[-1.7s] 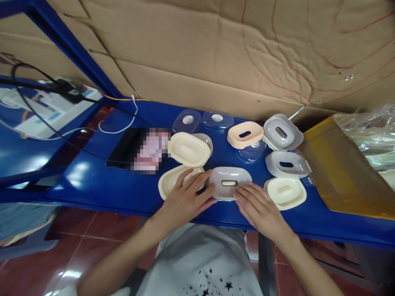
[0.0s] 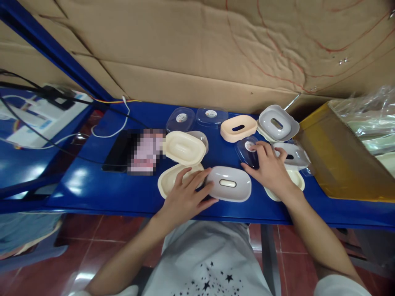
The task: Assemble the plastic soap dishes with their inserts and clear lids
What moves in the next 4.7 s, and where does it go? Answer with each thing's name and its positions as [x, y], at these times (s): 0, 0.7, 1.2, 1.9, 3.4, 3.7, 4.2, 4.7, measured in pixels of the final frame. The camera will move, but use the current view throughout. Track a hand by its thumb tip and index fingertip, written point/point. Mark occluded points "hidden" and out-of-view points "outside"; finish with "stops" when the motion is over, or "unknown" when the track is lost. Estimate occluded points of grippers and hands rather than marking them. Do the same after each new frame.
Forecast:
gray soap dish with cream base: [228, 184] [225, 182] [223, 182] [233, 156] [231, 153] stops
clear lid with sticker: [249, 150] [226, 177] [224, 178] [233, 153] stops
cream soap dish base: [176, 180] [176, 180] [176, 180] [176, 180] [202, 187] [204, 188] [215, 192] [216, 192]
gray slotted insert: [292, 156] [292, 156] [292, 156] [292, 156] [276, 157] [278, 155] [274, 146] [251, 161]
left hand: [216, 196]/[213, 186] [214, 191]/[211, 172] [214, 191]/[211, 173] [210, 188]/[213, 175] [196, 203]/[202, 183] [199, 203]/[204, 182] [204, 210]/[211, 184] [206, 211]/[213, 180]
right hand: [244, 162]/[249, 149] [237, 196]/[227, 181] [228, 195]/[222, 182] [238, 169]/[232, 154] [271, 155]/[262, 146] [269, 163]/[271, 148] [267, 157]/[268, 141] [241, 176]/[235, 160]

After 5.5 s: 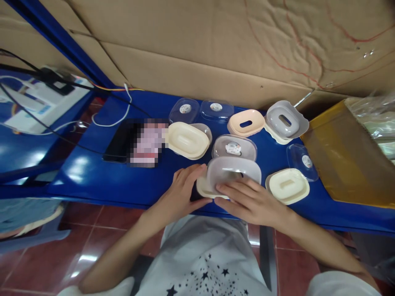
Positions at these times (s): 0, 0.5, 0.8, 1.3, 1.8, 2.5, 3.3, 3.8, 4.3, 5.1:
gray slotted insert: [233, 175] [223, 184] [222, 183] [222, 184] [222, 184] [218, 188] [233, 191] [270, 169] [281, 160] [281, 160]
clear lid with sticker: [303, 162] [303, 162] [303, 162] [303, 162] [309, 156] [220, 185] [235, 189] [272, 167] [283, 159] [283, 159]
cream soap dish base: [288, 186] [288, 186] [288, 186] [288, 186] [288, 186] [288, 186] [289, 186] [298, 204] [225, 187] [217, 178]
left hand: [209, 197]/[207, 167] [207, 200]/[215, 174] [206, 199]/[213, 174] [204, 197]/[215, 179] [206, 199]/[215, 175] [207, 202]/[213, 173] [221, 207]/[221, 180] [262, 183]/[256, 158] [218, 203]/[225, 179] [209, 196]/[218, 176]
right hand: [228, 201]/[213, 201] [217, 213]/[209, 211] [216, 206]/[206, 202] [308, 148]/[314, 134] [309, 160]/[311, 143] [226, 207]/[217, 191] [267, 198]/[266, 178] [286, 221]/[283, 210] [232, 222]/[221, 209] [279, 131]/[301, 111]

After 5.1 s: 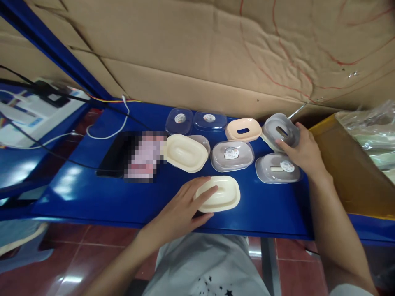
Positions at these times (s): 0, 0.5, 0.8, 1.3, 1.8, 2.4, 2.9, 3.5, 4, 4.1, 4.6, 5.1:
cream soap dish base: [217, 194] [217, 193] [217, 193] [201, 202] hidden hidden hidden hidden hidden hidden hidden hidden
gray slotted insert: [281, 132] [274, 151] [274, 155] [228, 202] [222, 200] [223, 196] [224, 197] [223, 195] [224, 199] [224, 202] [224, 205] [224, 200]
cream soap dish base: [268, 143] [268, 143] [268, 143] [268, 143] [268, 143] [268, 143] [275, 140] [260, 165] stops
clear lid with sticker: hidden [281, 130] [281, 130] [281, 130] [281, 130] [281, 130] [281, 130] [277, 138] [244, 190] [232, 207] [229, 194] [225, 195]
left hand: [208, 210]/[217, 189] [208, 210]/[218, 188] [208, 210]/[217, 187] [207, 217]/[212, 180] [214, 229]/[218, 185] [210, 217]/[215, 194] [207, 215]/[215, 194] [208, 213]/[214, 188] [208, 217]/[212, 183] [208, 219]/[213, 185] [209, 221]/[217, 188] [207, 215]/[217, 189]
right hand: [275, 141]/[295, 122] [275, 153]/[278, 142] [279, 161]/[278, 153] [235, 213]/[226, 212] [218, 221]/[214, 203] [266, 190]/[263, 171] [274, 145]/[283, 136] [291, 135]/[287, 138] [266, 188]/[265, 178] [258, 202]/[255, 196] [243, 214]/[247, 206] [247, 218]/[240, 214]

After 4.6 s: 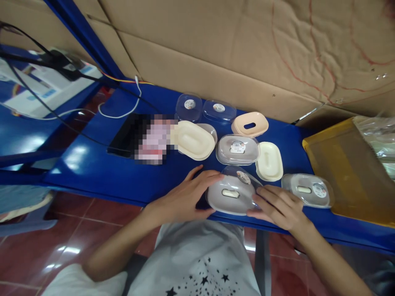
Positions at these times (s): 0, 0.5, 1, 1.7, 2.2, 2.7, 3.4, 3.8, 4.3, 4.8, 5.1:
gray slotted insert: [231, 195] [230, 190] [230, 190] [228, 195] [307, 146] [293, 147] stops
cream soap dish base: [269, 161] [269, 161] [269, 161] [269, 161] [269, 161] [269, 161] [259, 181] [222, 188] [202, 181] [201, 177] [202, 177]
clear lid with sticker: [238, 184] [233, 185] [231, 188] [229, 193] [309, 142] [294, 145] stops
cream soap dish base: [194, 140] [194, 140] [194, 140] [194, 140] [194, 140] [194, 140] [194, 140] [194, 140] [192, 140] [207, 124] [214, 110]
gray slotted insert: [210, 131] [210, 131] [210, 131] [210, 131] [210, 131] [210, 131] [210, 131] [210, 131] [210, 131] [210, 131] [197, 138]
left hand: [213, 209]/[225, 178] [212, 203]/[225, 179] [212, 201]/[220, 188] [213, 205]/[227, 185] [214, 201]/[224, 178] [214, 198]/[226, 182] [214, 198]/[224, 185] [208, 210]/[220, 193] [195, 197]/[196, 189] [194, 191]/[201, 180] [192, 189]/[198, 180]
right hand: [247, 205]/[252, 199] [250, 210]/[244, 206] [246, 213]/[239, 215] [232, 212]/[229, 184] [292, 160]/[321, 132] [290, 154]/[300, 137] [249, 197]/[251, 186] [243, 211]/[223, 209] [204, 168]/[205, 146] [212, 139]/[210, 124] [207, 143]/[200, 134]

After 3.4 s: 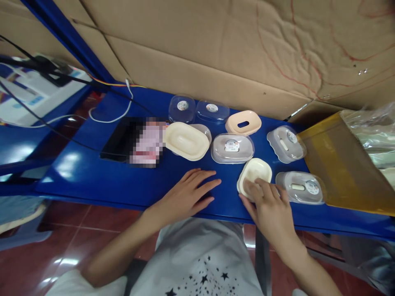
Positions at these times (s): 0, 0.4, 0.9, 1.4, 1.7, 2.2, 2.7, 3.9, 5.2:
cream soap dish base: [254, 178] [218, 186] [198, 181] [197, 177] [198, 177] [193, 181] hidden hidden hidden
cream soap dish base: [187, 141] [187, 141] [186, 141] [201, 125] [206, 111] [206, 111] [206, 111] [210, 112] [218, 114]
gray slotted insert: [205, 131] [205, 131] [205, 131] [205, 131] [191, 139] [189, 158] [195, 173] [200, 178] [203, 190]
clear lid with sticker: [182, 108] [182, 108] [182, 108] [182, 108] [182, 108] [182, 108] [182, 108] [182, 108] [205, 182]
left hand: [211, 198]/[220, 183] [205, 209]/[217, 192] [192, 197]/[193, 189] [191, 192]/[197, 180] [189, 190]/[195, 181] [187, 186]/[192, 175] [190, 186]/[195, 169] [191, 194]/[197, 169] [194, 211]/[195, 172]
right hand: [245, 194]/[247, 184] [240, 208]/[220, 207] [199, 168]/[200, 147] [206, 139]/[204, 124] [202, 143]/[194, 135] [195, 169]/[191, 167] [209, 184]/[195, 178] [213, 123]/[209, 100] [211, 203]/[194, 178]

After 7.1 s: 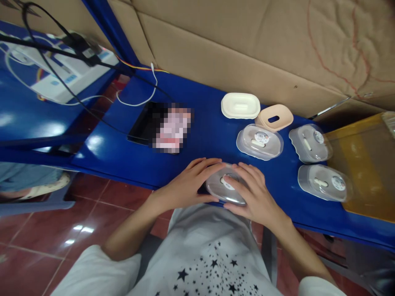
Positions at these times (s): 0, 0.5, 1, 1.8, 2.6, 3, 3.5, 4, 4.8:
gray soap dish with cream base: [260, 142] [260, 142] [260, 142] [260, 142] [260, 142] [264, 140] [270, 137] [294, 124] [294, 124]
clear lid with sticker: [260, 140] [260, 140] [260, 140] [260, 140] [260, 140] [264, 137] [270, 134] [293, 121] [293, 121]
cream soap dish base: [241, 106] [241, 106] [241, 106] [241, 106] [241, 106] [241, 106] [241, 106] [242, 101] [245, 143]
gray slotted insert: [226, 185] [227, 183] [214, 160] [215, 107] [211, 96] stops
clear lid with sticker: [228, 183] [228, 181] [214, 157] [215, 104] [212, 93] stops
peach slotted insert: [274, 118] [274, 118] [274, 118] [274, 118] [277, 119] [260, 140] [218, 166] [226, 160] [231, 159]
left hand: [219, 201]/[227, 166] [216, 198]/[226, 164] [213, 172]/[211, 154] [220, 119]/[206, 106] [217, 114]/[219, 95] [242, 165]/[257, 128] [203, 182]/[213, 152] [212, 176]/[223, 148] [215, 177]/[226, 145]
right hand: [226, 202]/[222, 179] [230, 203]/[236, 172] [230, 197]/[248, 167] [238, 194]/[237, 175] [273, 128]/[273, 122] [256, 160]/[254, 145] [248, 158]/[243, 150] [251, 122]/[246, 109] [250, 165]/[248, 147]

